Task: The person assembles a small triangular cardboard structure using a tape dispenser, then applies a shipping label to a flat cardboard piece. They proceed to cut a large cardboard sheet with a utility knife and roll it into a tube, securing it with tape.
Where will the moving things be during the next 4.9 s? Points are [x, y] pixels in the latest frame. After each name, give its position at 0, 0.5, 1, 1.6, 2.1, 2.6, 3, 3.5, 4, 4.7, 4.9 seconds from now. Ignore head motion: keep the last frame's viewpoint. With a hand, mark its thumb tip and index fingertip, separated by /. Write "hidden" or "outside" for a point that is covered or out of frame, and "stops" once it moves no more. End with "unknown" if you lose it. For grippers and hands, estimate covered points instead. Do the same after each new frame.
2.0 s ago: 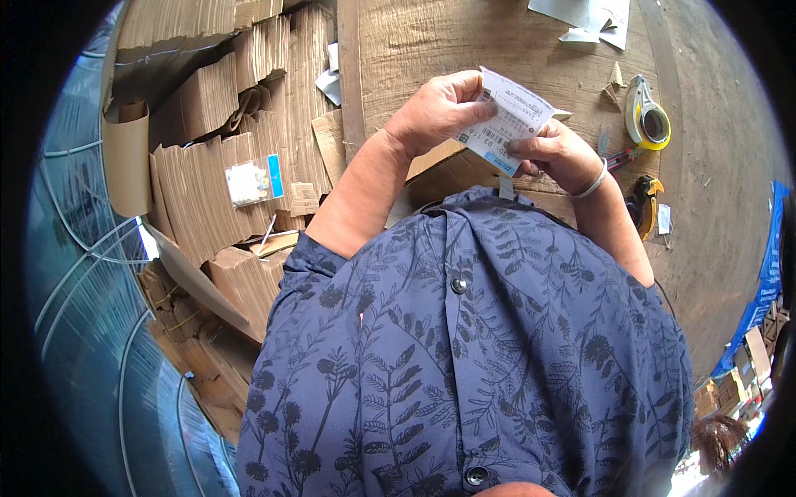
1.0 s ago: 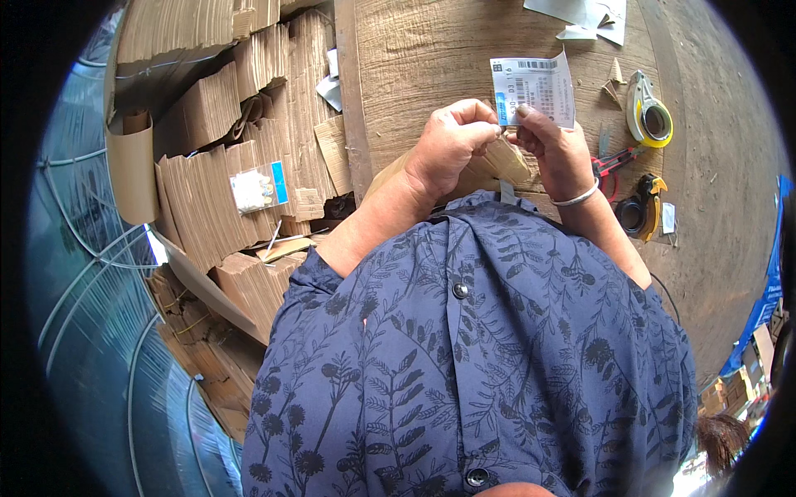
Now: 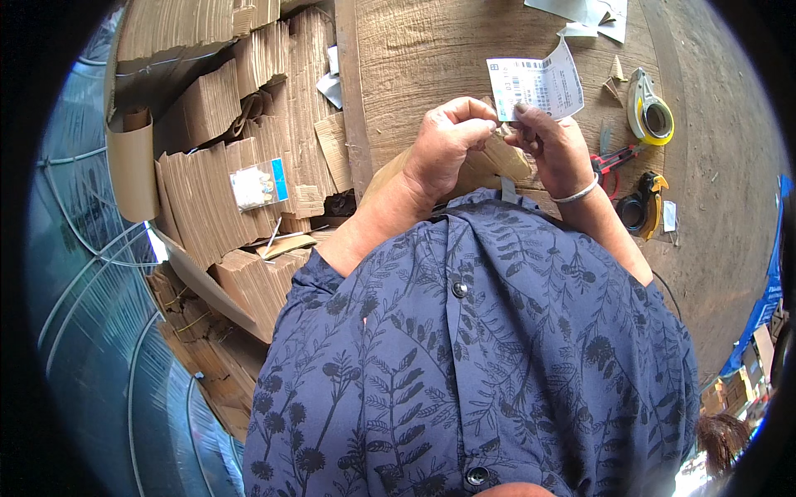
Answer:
white printed shipping label: [535, 87] [526, 88] [526, 90] [523, 88] [497, 95] [510, 93] [504, 93] [467, 109] [415, 119] [390, 136] [398, 131]
white label backing paper: hidden hidden hidden hidden hidden hidden hidden [494, 127] [457, 124] [418, 123] [424, 114]
left hand: [491, 126]/[494, 120] [492, 129]/[493, 124] [494, 131]/[496, 125] [489, 124]/[494, 119] [480, 119]/[478, 111] [493, 126]/[494, 123] [463, 120]/[465, 118] [448, 130]/[449, 130] [397, 126]/[400, 120] [375, 135]/[378, 133] [387, 134]/[385, 134]
right hand: [524, 109]/[511, 109] [519, 106]/[508, 112] [517, 112]/[506, 117] [513, 109]/[510, 126] [536, 107]/[531, 125] [506, 126]/[510, 111] [525, 103]/[520, 101] [499, 95]/[493, 99] [414, 166]/[409, 151] [422, 106]/[420, 108] [420, 107]/[424, 106]

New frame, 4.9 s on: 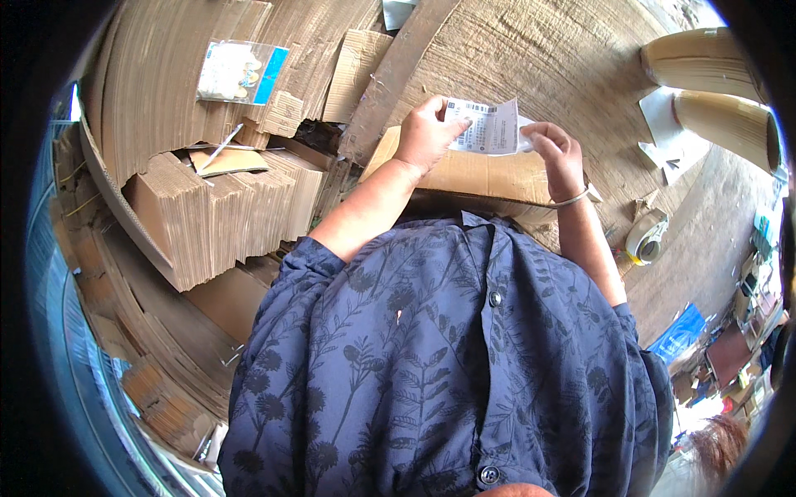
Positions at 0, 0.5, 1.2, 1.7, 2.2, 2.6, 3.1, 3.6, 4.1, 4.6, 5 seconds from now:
white printed shipping label: [481, 127] [485, 132] [490, 159] [492, 161] [488, 164] [487, 165] [486, 158] [488, 168] [485, 164] [484, 162] [479, 157]
white label backing paper: [524, 137] hidden hidden hidden [525, 169] [532, 172] [561, 181] [542, 174] [551, 170] [542, 165] [545, 164]
left hand: [467, 121]/[459, 115] [464, 124]/[456, 116] [481, 174]/[473, 143] [481, 216]/[472, 154] [483, 209]/[494, 158] [492, 212]/[503, 159] [496, 207]/[523, 170] [471, 182]/[464, 150] [534, 231]/[531, 183] [465, 177]/[454, 150] [512, 187]/[506, 157]
right hand: [530, 131]/[525, 126] [505, 125]/[510, 129] [502, 151]/[510, 156] [516, 154]/[521, 156] [533, 160]/[534, 156] [546, 162]/[542, 155] [574, 186]/[573, 179] [557, 179]/[555, 174] [560, 176]/[560, 167] [556, 172]/[557, 160] [556, 167]/[561, 153]

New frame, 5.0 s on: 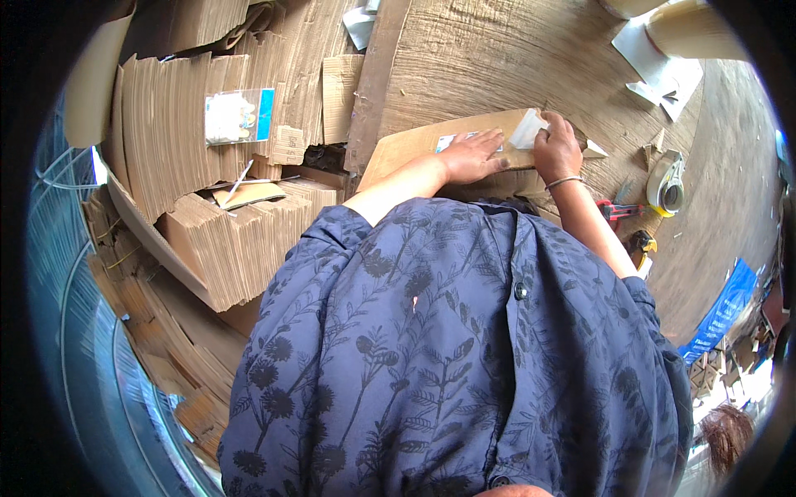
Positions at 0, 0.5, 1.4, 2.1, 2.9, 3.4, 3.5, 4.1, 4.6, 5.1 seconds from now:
white label backing paper: [527, 129] [536, 122] hidden [594, 127] stops
triangular cardboard package: [454, 155] [471, 157] [501, 158] [599, 380] [544, 332] [518, 286] [517, 285] [524, 295] hidden hidden
left hand: [504, 161]/[496, 136] [463, 184]/[457, 153] [472, 208]/[500, 172] [485, 225]/[478, 227] [506, 288]/[513, 276] [479, 279]/[484, 263] [474, 280]/[479, 265] [479, 252]/[480, 236] [406, 175]/[407, 165] [410, 202]/[411, 190]
right hand: [542, 130]/[544, 115] [553, 121]/[557, 107] [621, 160]/[632, 142] [601, 354]/[660, 343] [534, 323]/[555, 321] [515, 280]/[520, 276] [509, 285]/[516, 278] [514, 278]/[517, 275] [505, 157]/[508, 150] [538, 110]/[555, 100]

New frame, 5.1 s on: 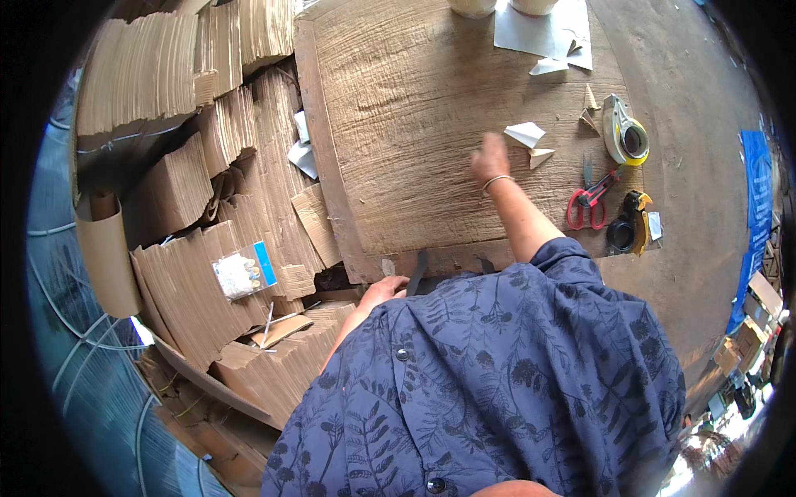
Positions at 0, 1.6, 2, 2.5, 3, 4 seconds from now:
small flat cardboard sheet: [205, 385] [205, 385] [205, 406] [202, 425] stops
large creased cardboard sheet: hidden [318, 460] [318, 460] [318, 460] [318, 460] [335, 445]
left hand: [410, 291]/[408, 280] [252, 329]/[248, 311] [212, 356]/[211, 343] [156, 319]/[158, 306] [355, 339]/[359, 330] [387, 414]/[388, 406]
right hand: [477, 150]/[485, 132] [507, 161]/[504, 147] [437, 216]/[431, 202] [433, 242]/[426, 230] [421, 256]/[413, 248] [408, 273]/[404, 263]

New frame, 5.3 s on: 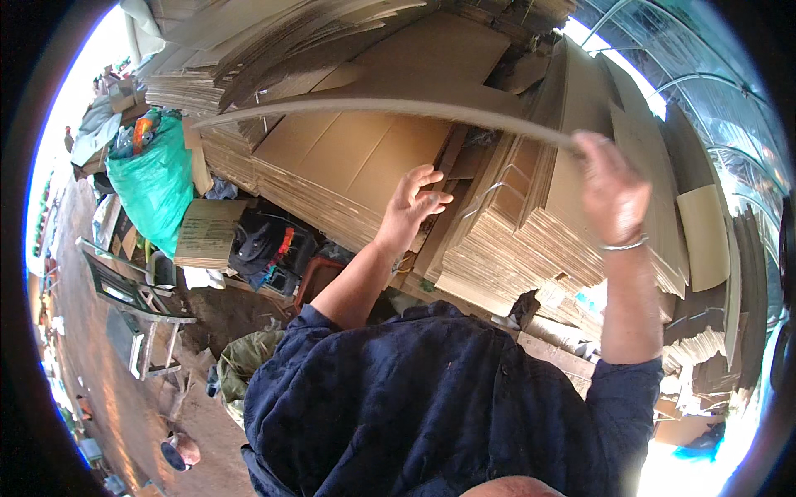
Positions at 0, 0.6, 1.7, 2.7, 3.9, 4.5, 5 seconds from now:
large creased cardboard sheet: [386, 99] [558, 52] [689, 342] [638, 361] [588, 368] [576, 354] [563, 345]
left hand: [436, 196]/[427, 169] [523, 182]/[533, 194] [715, 261]/[722, 219] [595, 365]/[607, 365] [644, 286]/[651, 276] [574, 373]/[584, 369] [508, 391]/[522, 380]
right hand: [586, 157]/[578, 135] [765, 251]/[770, 246] [615, 474]/[619, 468] [487, 458]/[486, 457] [457, 447]/[457, 446] [444, 435]/[436, 436] [528, 469]/[527, 469]

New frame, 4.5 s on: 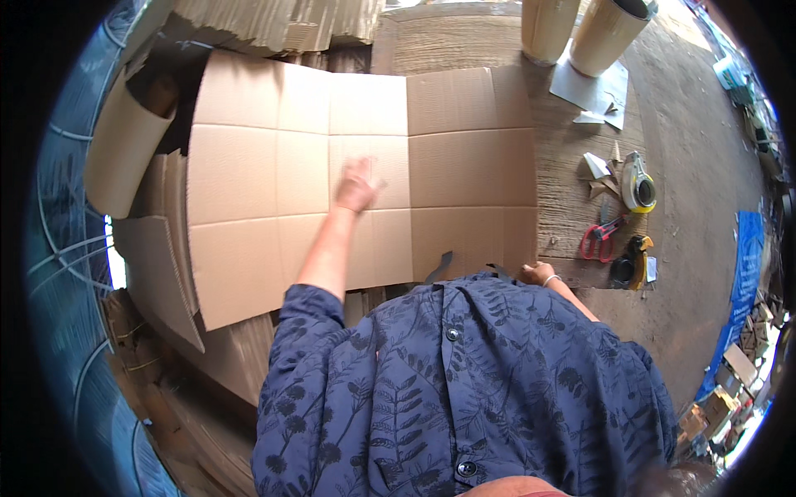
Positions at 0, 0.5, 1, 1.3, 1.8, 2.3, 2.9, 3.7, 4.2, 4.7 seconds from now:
large creased cardboard sheet: [361, 178] [365, 178] [355, 189] [355, 189] [355, 189] [355, 189] [355, 189] [355, 189] [369, 172] [398, 170]
rolled cardboard tube: [547, 27] [547, 27] [538, 9] [528, 28] [388, 121] [440, 156] [464, 155] [508, 152] [508, 161] [534, 167]
small white paper slip: hidden outside outside [569, 9] [474, 61] [381, 168] [374, 147] [565, 127] [552, 178] [552, 178]
left hand: [385, 174]/[375, 153] [447, 227]/[430, 204] [444, 225]/[430, 204] [450, 225]/[432, 205] [449, 213]/[437, 204] [382, 189]/[375, 187] [365, 134]/[356, 132] [517, 146]/[513, 96] [500, 179]/[515, 131] [528, 188]/[545, 140]
right hand: [525, 268]/[531, 269] [554, 166]/[556, 164] [563, 17]/[571, 11] [599, 21]/[605, 16] [474, 127]/[474, 120] [468, 172]/[468, 142] [539, 192]/[554, 169] [532, 234]/[547, 222] [509, 288]/[516, 293] [536, 294]/[542, 297]

